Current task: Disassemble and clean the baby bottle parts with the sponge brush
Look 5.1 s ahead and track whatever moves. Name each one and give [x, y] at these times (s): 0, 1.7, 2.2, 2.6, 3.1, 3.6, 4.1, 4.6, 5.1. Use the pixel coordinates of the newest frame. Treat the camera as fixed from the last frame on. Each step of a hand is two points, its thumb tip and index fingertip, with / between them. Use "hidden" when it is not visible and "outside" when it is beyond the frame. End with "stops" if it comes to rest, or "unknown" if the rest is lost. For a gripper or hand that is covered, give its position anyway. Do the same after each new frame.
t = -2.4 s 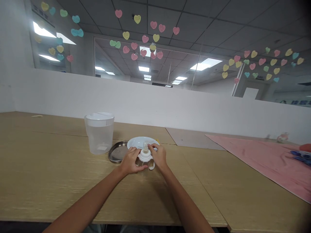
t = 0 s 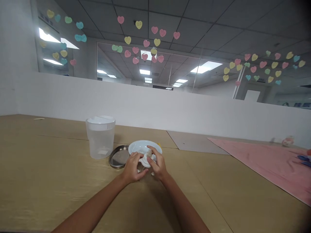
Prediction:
clear baby bottle with white handles: [145, 168] hidden hidden hidden [142, 174] [145, 173] [143, 169] stops
white bottle collar ring: [148, 159] hidden hidden hidden [140, 155] [144, 141] [146, 133] [157, 126] [152, 129]
clear silicone nipple: [149, 153] hidden hidden hidden hidden [146, 136] [148, 127] [160, 122] [155, 126]
bottle straw with weighted tip: hidden hidden hidden hidden hidden [142, 147] [144, 144] [150, 135] hidden

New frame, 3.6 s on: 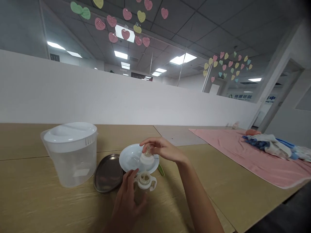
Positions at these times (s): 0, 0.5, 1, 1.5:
white bottle collar ring: [147, 159] [147, 146] [157, 133] [151, 137]
clear silicone nipple: [148, 151] [148, 138] [161, 128] [154, 133]
bottle straw with weighted tip: [145, 169] [147, 163] [148, 145] hidden
left hand: [142, 190]/[137, 170] [139, 173]/[137, 169] [145, 146]/[146, 147] [141, 163]/[143, 160]
right hand: [152, 151]/[140, 147] [148, 138]/[142, 135] [162, 128]/[157, 126] [155, 132]/[150, 130]

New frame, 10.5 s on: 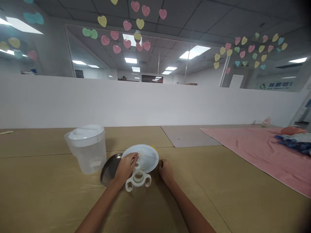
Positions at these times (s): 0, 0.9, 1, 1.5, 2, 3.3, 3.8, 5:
bottle straw with weighted tip: hidden [129, 162] [127, 162] [111, 159] [115, 158] hidden hidden hidden
yellow sponge brush with green handle: [158, 159] [145, 155] [146, 155] [143, 157] [145, 154] [146, 161] [145, 161] [143, 163]
left hand: [137, 156]/[139, 155] [126, 161]/[131, 160] [125, 161]/[130, 159] [110, 159]/[114, 158] [114, 162]/[115, 161] [126, 162]/[126, 156] [128, 164]/[129, 163] [126, 164]/[128, 157]
right hand: [160, 163]/[157, 163] [154, 164]/[151, 159] [154, 163]/[151, 160] [153, 165]/[150, 162] [154, 163]/[152, 161] [157, 164]/[153, 163] [158, 164]/[153, 164] [157, 166]/[152, 167]

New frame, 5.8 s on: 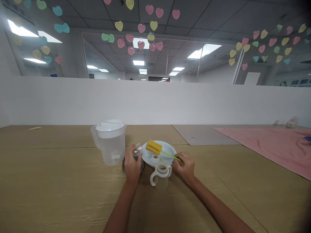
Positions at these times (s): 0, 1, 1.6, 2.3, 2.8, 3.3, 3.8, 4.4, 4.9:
clear silicone nipple: hidden hidden hidden hidden hidden [148, 149] [145, 152] [139, 152] [134, 153]
yellow sponge brush with green handle: [163, 153] [168, 147] [172, 143] [169, 146] [160, 138] [152, 131] [148, 133] [151, 144] [153, 135]
left hand: [139, 153]/[137, 148] [131, 161]/[135, 156] [140, 159]/[138, 159] [139, 159]/[140, 159] [133, 156]/[133, 154] [145, 152]/[144, 148] [146, 154]/[146, 148] [139, 151]/[139, 150] [136, 154]/[134, 150]
right hand: [177, 159]/[173, 159] [179, 156]/[175, 155] [177, 149]/[179, 159] [174, 153]/[172, 157] unknown

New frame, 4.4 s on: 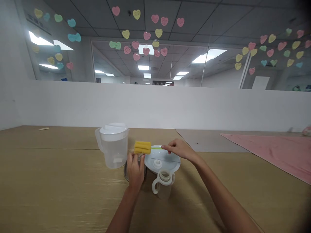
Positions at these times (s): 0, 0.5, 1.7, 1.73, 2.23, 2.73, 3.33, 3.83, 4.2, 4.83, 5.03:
white bottle collar ring: [157, 163] [157, 163] [157, 163] [157, 163] [151, 163] [148, 160] [141, 155] [138, 152] [130, 156] [134, 159] [133, 161]
yellow sponge brush with green handle: [153, 148] [156, 139] [175, 156] [175, 156] [163, 159] [162, 154] [161, 151] [156, 151] [159, 148] stops
left hand: [142, 155]/[141, 154] [138, 158]/[136, 154] [131, 164]/[133, 160] [131, 164]/[133, 160] [140, 158]/[141, 156] [150, 162]/[148, 154] [144, 157]/[140, 150] [139, 156]/[136, 147] [135, 156]/[132, 150] [133, 163]/[130, 158] [134, 164]/[131, 158]
right hand: [162, 146]/[171, 155] [163, 141]/[170, 148] [179, 154]/[181, 150] [178, 153]/[181, 150] [167, 159]/[171, 158] [167, 152]/[173, 155] [167, 149]/[172, 152] [163, 150]/[167, 155] [166, 147]/[170, 151] stops

